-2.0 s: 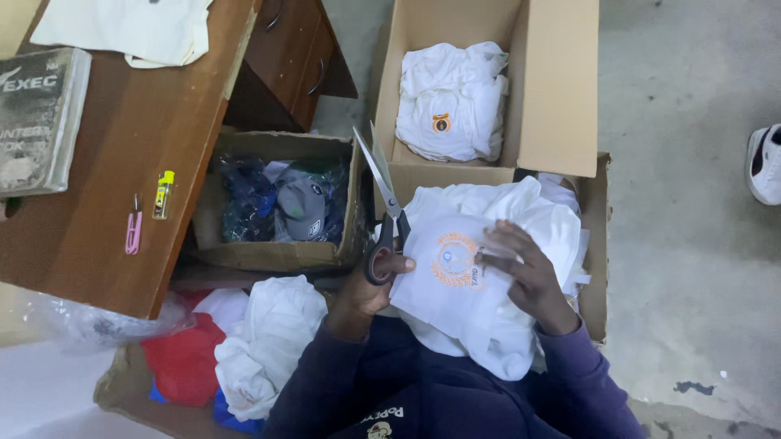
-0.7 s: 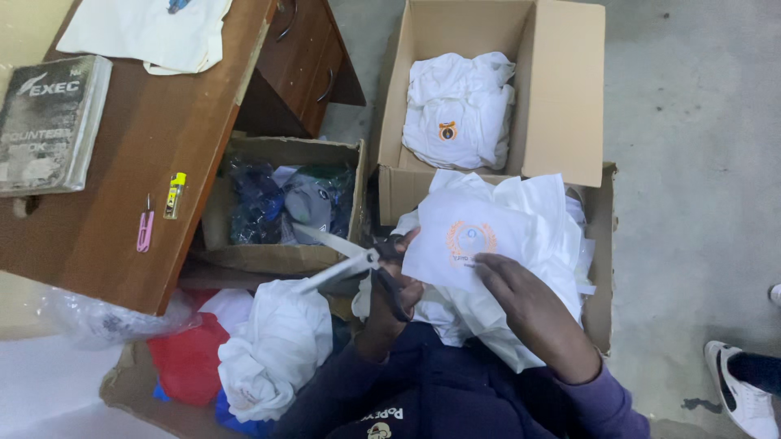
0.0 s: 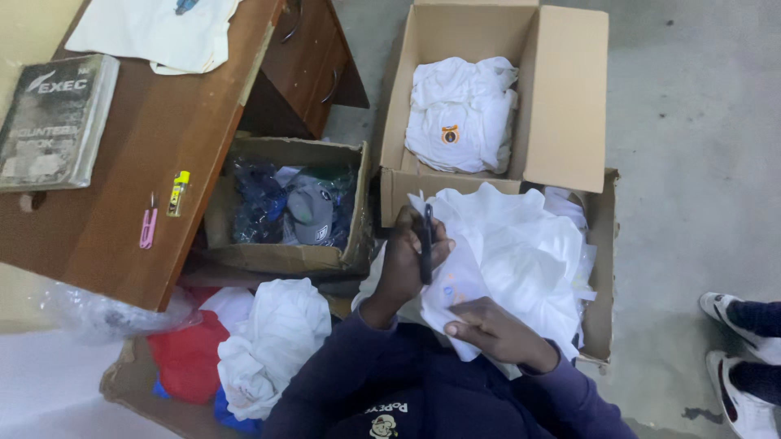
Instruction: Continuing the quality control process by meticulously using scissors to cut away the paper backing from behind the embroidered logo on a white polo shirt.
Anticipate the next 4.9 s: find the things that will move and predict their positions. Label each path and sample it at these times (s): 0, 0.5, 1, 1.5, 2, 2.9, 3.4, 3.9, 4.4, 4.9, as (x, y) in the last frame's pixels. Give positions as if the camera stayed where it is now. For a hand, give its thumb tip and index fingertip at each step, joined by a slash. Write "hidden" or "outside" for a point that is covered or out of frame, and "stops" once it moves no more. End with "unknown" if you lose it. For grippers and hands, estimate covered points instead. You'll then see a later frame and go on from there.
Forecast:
black-handled scissors: (427, 229) (445, 315) (419, 327) (434, 296) (441, 279) (390, 330) (408, 336) (418, 342) (412, 336) (412, 347)
white polo shirt: (500, 262) (473, 266) (464, 261) (452, 258) (449, 255) (447, 258) (452, 256) (450, 260) (463, 262) (461, 263)
white paper backing sheet: (454, 287) (510, 243) (507, 210) (493, 213) (486, 232) (507, 286) (502, 298) (499, 307) (519, 312) (542, 320)
left hand: (455, 242)/(431, 228) (434, 360)/(438, 343) (406, 377)/(403, 362) (427, 341)/(423, 319) (441, 329)/(431, 302) (347, 357)/(355, 341) (371, 371)/(371, 355) (398, 384)/(388, 359) (364, 350)/(369, 349) (378, 371)/(378, 350)
right hand: (447, 326)/(472, 335) (516, 266)/(494, 272) (501, 233)/(493, 256) (472, 257)/(463, 258) (454, 282)/(452, 286) (478, 287)/(488, 308) (465, 319)/(487, 282) (450, 338)/(455, 315) (505, 340)/(495, 321) (518, 318)/(535, 281)

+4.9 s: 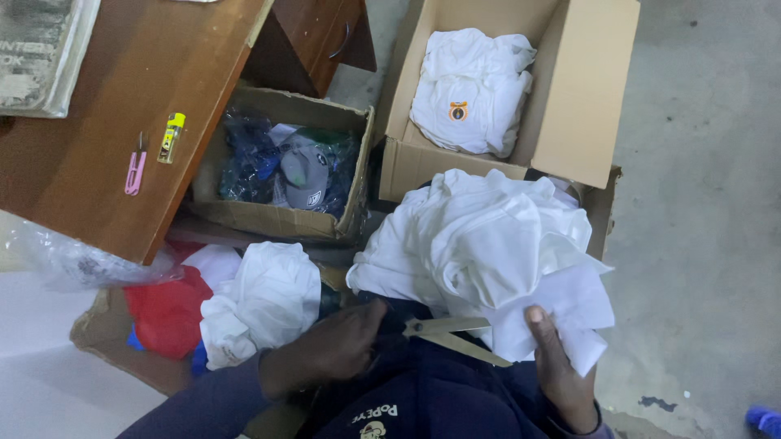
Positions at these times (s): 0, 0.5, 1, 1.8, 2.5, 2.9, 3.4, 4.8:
black-handled scissors: (416, 327) (421, 324) (434, 326) (444, 319) (408, 323) (419, 322) (425, 320) (198, 272)
white polo shirt: (476, 246) (476, 244) (475, 245) (469, 243) (468, 247) (468, 245) (470, 249) (260, 325)
white paper backing sheet: (555, 311) (547, 306) (537, 304) (522, 309) (525, 317) (515, 317) (473, 333) (584, 280)
left hand: (380, 348)/(381, 327) (388, 352)/(391, 329) (398, 360)/(398, 336) (391, 343)/(406, 311) (369, 349)/(375, 322) (369, 354)/(373, 340) (396, 356)/(388, 336) (188, 321)/(170, 293)
right hand: (532, 307)/(549, 271) (530, 306)/(558, 276) (503, 314)/(516, 287) (489, 293)/(499, 261) (514, 312)/(516, 287) (500, 314)/(510, 289) (460, 343)/(454, 337) (577, 271)/(595, 295)

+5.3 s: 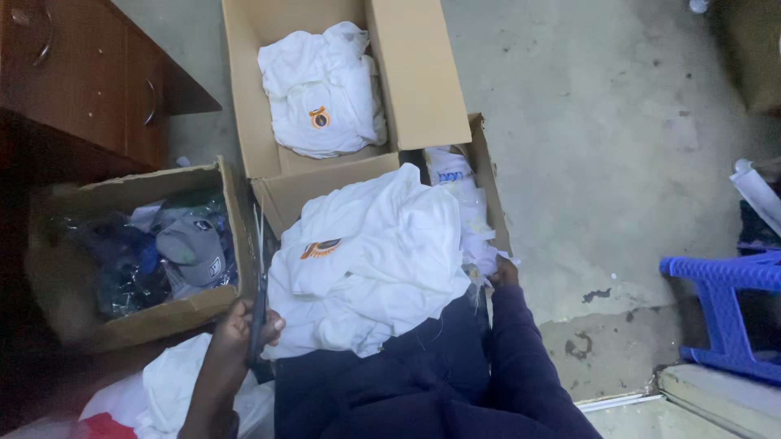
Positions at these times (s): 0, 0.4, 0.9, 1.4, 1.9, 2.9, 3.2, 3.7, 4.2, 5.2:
black-handled scissors: (261, 280) (321, 261) (349, 246) (368, 286) (381, 358) (300, 284) (335, 237) (346, 275) (293, 269) (283, 284)
white polo shirt: (366, 262) (366, 262) (421, 261) (404, 268) (380, 276) (405, 269) (401, 269) (395, 265) (389, 277) (394, 288)
left hand: (281, 322)/(269, 313) (341, 293)/(316, 278) (359, 294)/(349, 273) (364, 329)/(347, 313) (348, 384)/(351, 347) (331, 333)/(312, 308) (359, 276)/(343, 261) (362, 319)/(352, 298) (330, 322)/(331, 288) (329, 317)/(326, 306)
right hand: (482, 268)/(490, 250) (562, 220)/(562, 225) (407, 303)/(403, 307) (406, 269)/(408, 272) (387, 249)/(404, 264) (365, 336)/(361, 336) (433, 256)/(451, 253) (362, 353)/(350, 335) (377, 346)/(374, 355) (362, 362)/(371, 362)

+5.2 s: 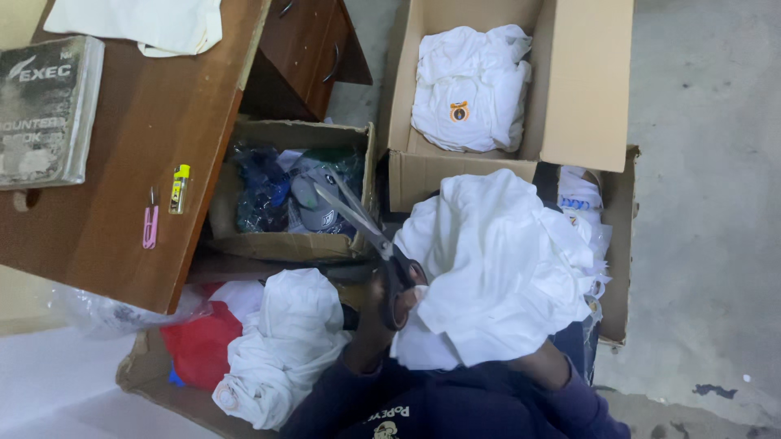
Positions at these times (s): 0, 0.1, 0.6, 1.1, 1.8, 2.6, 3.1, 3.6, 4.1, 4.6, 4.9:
black-handled scissors: (386, 249) (375, 235) (348, 224) (446, 243) (435, 247) (467, 277) (451, 339) (422, 357) (426, 338) (443, 336) (443, 334)
white polo shirt: (494, 268) (490, 265) (483, 263) (477, 251) (478, 260) (475, 255) (478, 255) (472, 258) (466, 253) stops
white paper backing sheet: hidden hidden (451, 288) (486, 268) (487, 277) (520, 288) (547, 293) (544, 292) (541, 291) (533, 306) (524, 305)
left hand: (426, 286)/(422, 277) (416, 272)/(408, 264) (374, 252)/(358, 245) (454, 282)/(445, 267) (452, 296)/(434, 281) (476, 326)/(478, 298) (422, 380)/(413, 367) (388, 400)/(385, 376) (398, 369)/(386, 357) (423, 372)/(411, 352) (421, 373)/(409, 352)
right hand: (443, 336)/(448, 338) (451, 340)/(458, 344) (488, 288)/(482, 270) (526, 264)/(509, 278) (570, 278)/(572, 273) (514, 322)/(518, 283) (540, 321)/(529, 297) (534, 290)/(535, 262) (511, 305)/(517, 287) (491, 324)/(504, 297) (486, 327)/(494, 311)

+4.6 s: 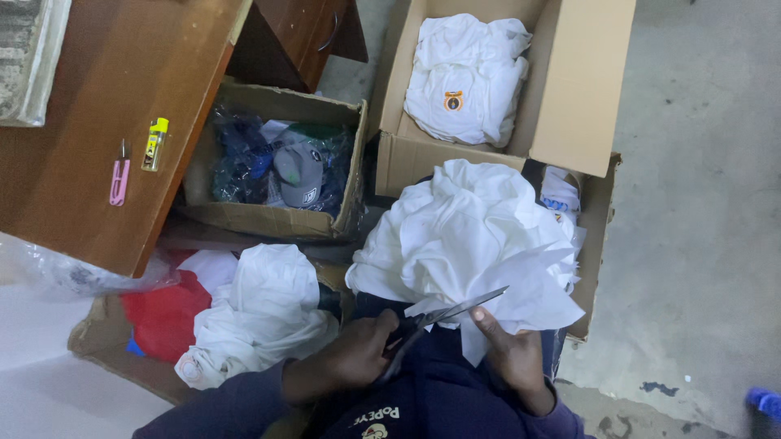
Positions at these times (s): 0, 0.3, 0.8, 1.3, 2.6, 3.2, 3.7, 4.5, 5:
white paper backing sheet: (519, 296) (509, 295) (508, 295) (506, 296) (504, 304) (493, 322) (529, 311) (516, 311) (495, 324)
left hand: (404, 354)/(392, 333) (401, 355)/(390, 334) (399, 351)/(392, 333) (376, 336)/(379, 323) (404, 358)/(391, 340) (365, 318)/(371, 319) (383, 360)/(379, 337) (376, 369)/(377, 349) (377, 357)/(371, 346)
right hand: (476, 311)/(490, 286) (471, 314)/(479, 298) (468, 315)/(485, 289) (487, 311)/(505, 343) (474, 321)/(480, 314) (545, 295)/(488, 284) (519, 314)/(526, 286) (503, 323)/(512, 289) (470, 332)/(490, 293)

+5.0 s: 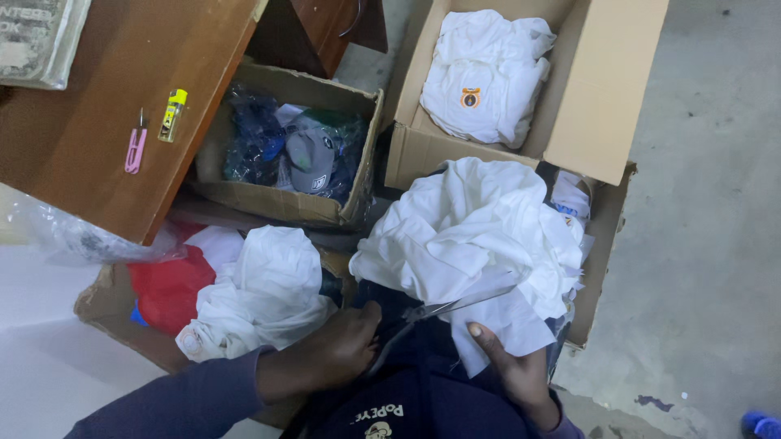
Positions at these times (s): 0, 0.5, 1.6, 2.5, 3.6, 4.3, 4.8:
black-handled scissors: (416, 315) (420, 308) (410, 317) (431, 327) (433, 321) (404, 311) (396, 303)
white paper backing sheet: (498, 320) (478, 340) (503, 370) (543, 305) (509, 327) (643, 318) (572, 267)
left hand: (377, 343)/(372, 331) (376, 335)/(377, 314) (377, 340)/(371, 327) (398, 358)/(399, 334) (376, 334)/(392, 319) (365, 326)/(362, 316) (363, 333)/(361, 312)
right hand: (472, 326)/(495, 289) (494, 347)/(469, 325) (498, 323)/(470, 339) (521, 313)/(509, 334) (501, 322)/(488, 312) (570, 332)/(527, 286) (499, 319)/(488, 318)

